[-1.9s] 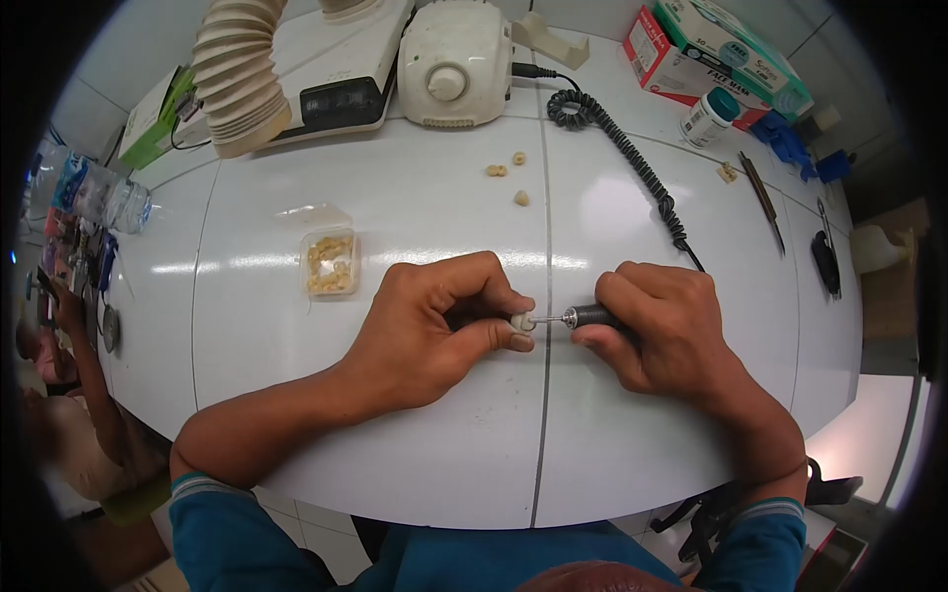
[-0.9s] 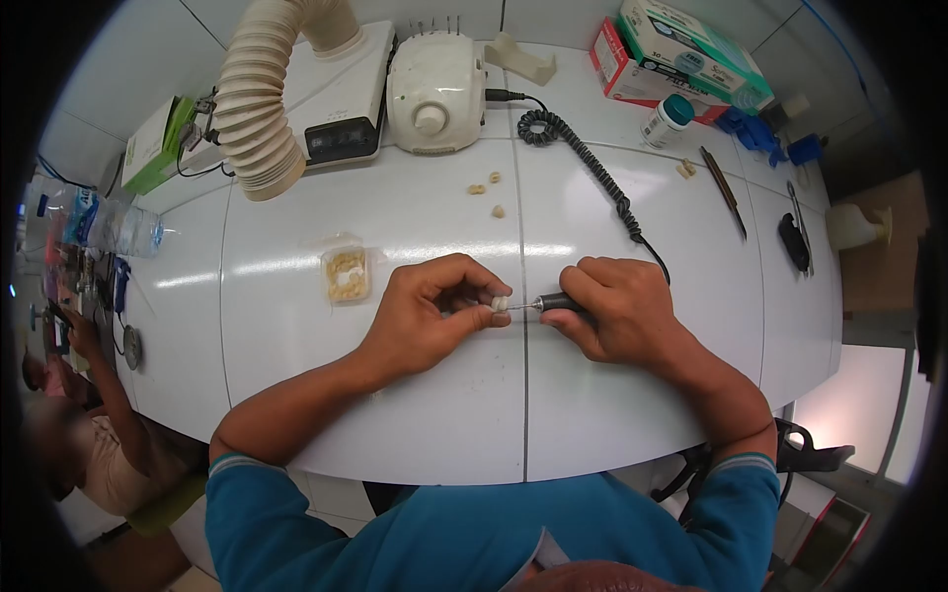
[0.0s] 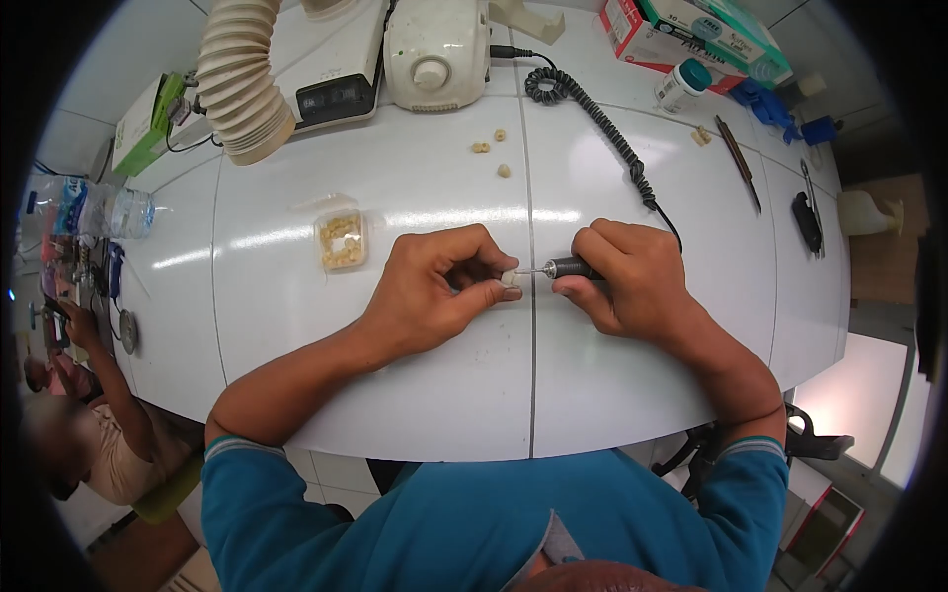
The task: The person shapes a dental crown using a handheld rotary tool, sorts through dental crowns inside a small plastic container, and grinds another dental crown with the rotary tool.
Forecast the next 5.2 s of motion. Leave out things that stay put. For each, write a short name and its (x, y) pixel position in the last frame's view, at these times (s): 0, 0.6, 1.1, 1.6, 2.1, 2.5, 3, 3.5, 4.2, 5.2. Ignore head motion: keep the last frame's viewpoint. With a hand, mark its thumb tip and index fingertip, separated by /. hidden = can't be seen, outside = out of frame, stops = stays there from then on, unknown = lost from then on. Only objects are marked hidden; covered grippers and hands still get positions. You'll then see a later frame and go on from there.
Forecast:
black handheld rotary tool: (572, 266) (559, 340) (566, 324) (569, 274) (564, 263) stops
ivory dental crown: (511, 278) (517, 309) (523, 305) (513, 272) stops
left hand: (501, 297)/(501, 273) (500, 315)/(512, 301) (499, 315)/(518, 297) (501, 290)/(511, 265) (501, 282)/(502, 263) (503, 284)/(503, 267) (503, 284)/(500, 267) (504, 289)/(501, 271) (504, 288)/(499, 272) (504, 288)/(495, 276)
right hand: (548, 295)/(583, 264) (537, 314)/(570, 309) (540, 300)/(586, 301) (545, 295)/(581, 270) (546, 283)/(584, 263) stops

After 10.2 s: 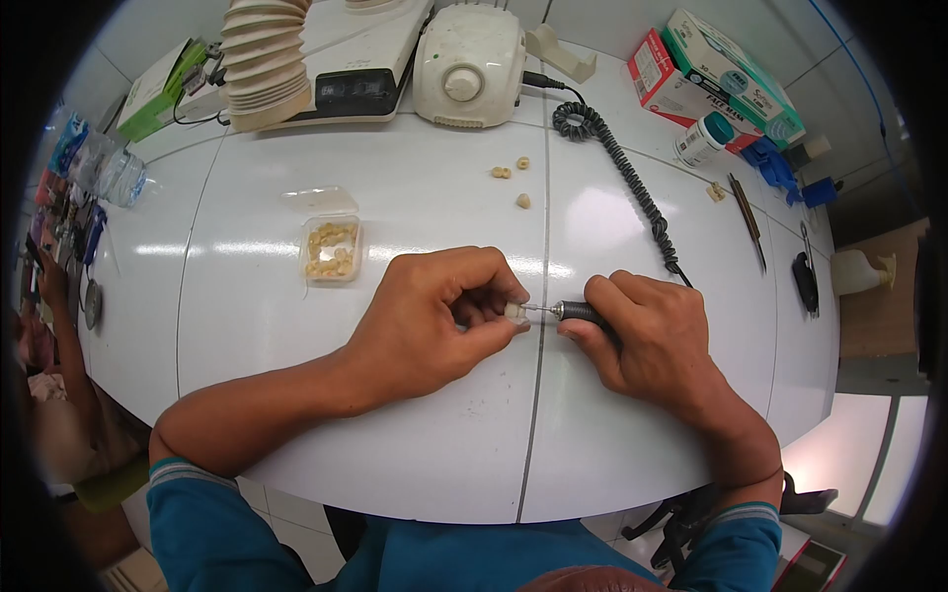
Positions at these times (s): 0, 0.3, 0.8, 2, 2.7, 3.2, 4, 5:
ivory dental crown: (515, 312) (512, 307) (512, 310) (516, 315) (516, 316) (516, 318) (516, 320) (511, 289)
left hand: (515, 328)/(514, 305) (513, 323)/(517, 299) (507, 321)/(498, 299) (493, 310)/(515, 307) (489, 306)/(514, 309) unknown

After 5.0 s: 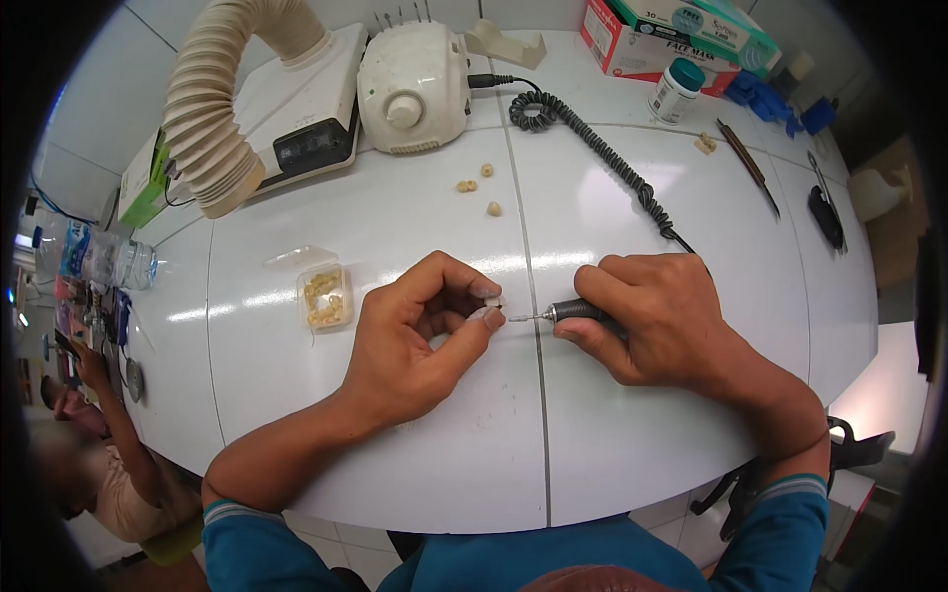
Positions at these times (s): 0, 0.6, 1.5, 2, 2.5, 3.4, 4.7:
ivory dental crown: (492, 303) (493, 303) (501, 322) stops
left hand: (488, 319)/(487, 298) (493, 324)/(500, 288) (499, 340)/(498, 310) stops

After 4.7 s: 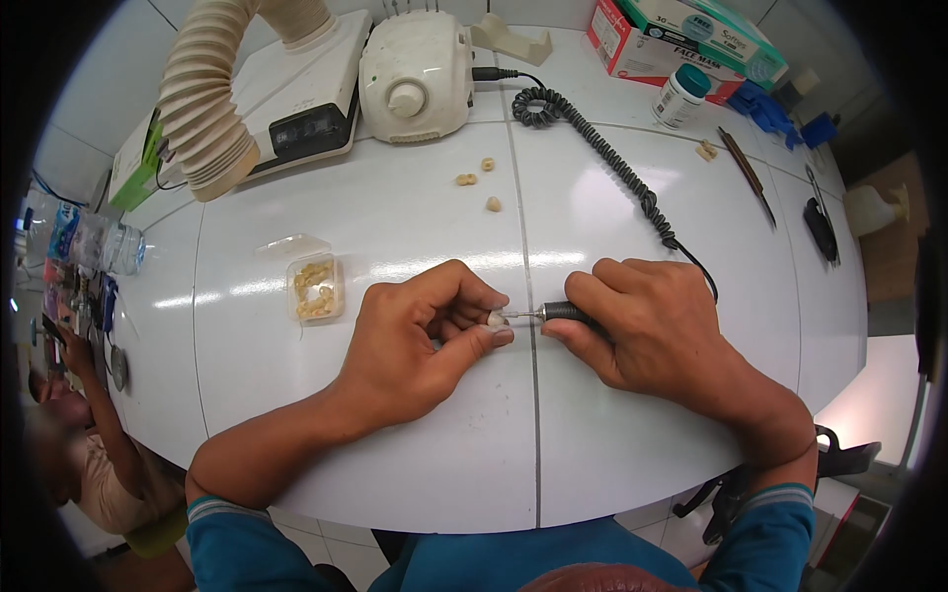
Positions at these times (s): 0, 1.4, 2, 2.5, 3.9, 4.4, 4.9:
ivory dental crown: (496, 320) (496, 306) (505, 329) (510, 336) (505, 332) (501, 328) (503, 324)
left hand: (498, 336)/(493, 312) (488, 314)/(500, 302) (490, 330)/(504, 325) (487, 335)/(508, 330) (489, 329)/(504, 321) stops

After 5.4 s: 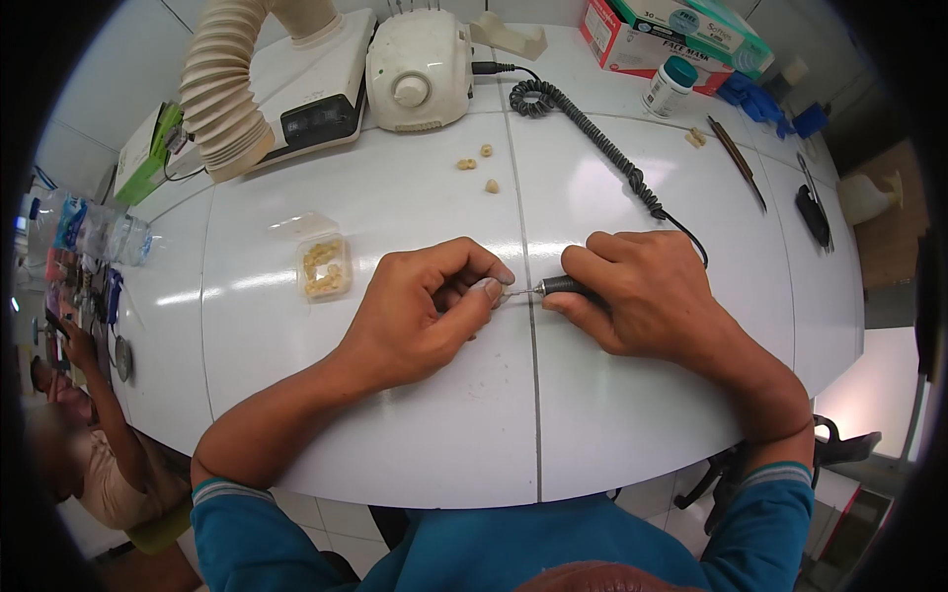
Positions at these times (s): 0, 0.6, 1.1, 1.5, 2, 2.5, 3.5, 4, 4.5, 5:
ivory dental crown: (502, 293) (494, 281) (495, 285) (498, 277) stops

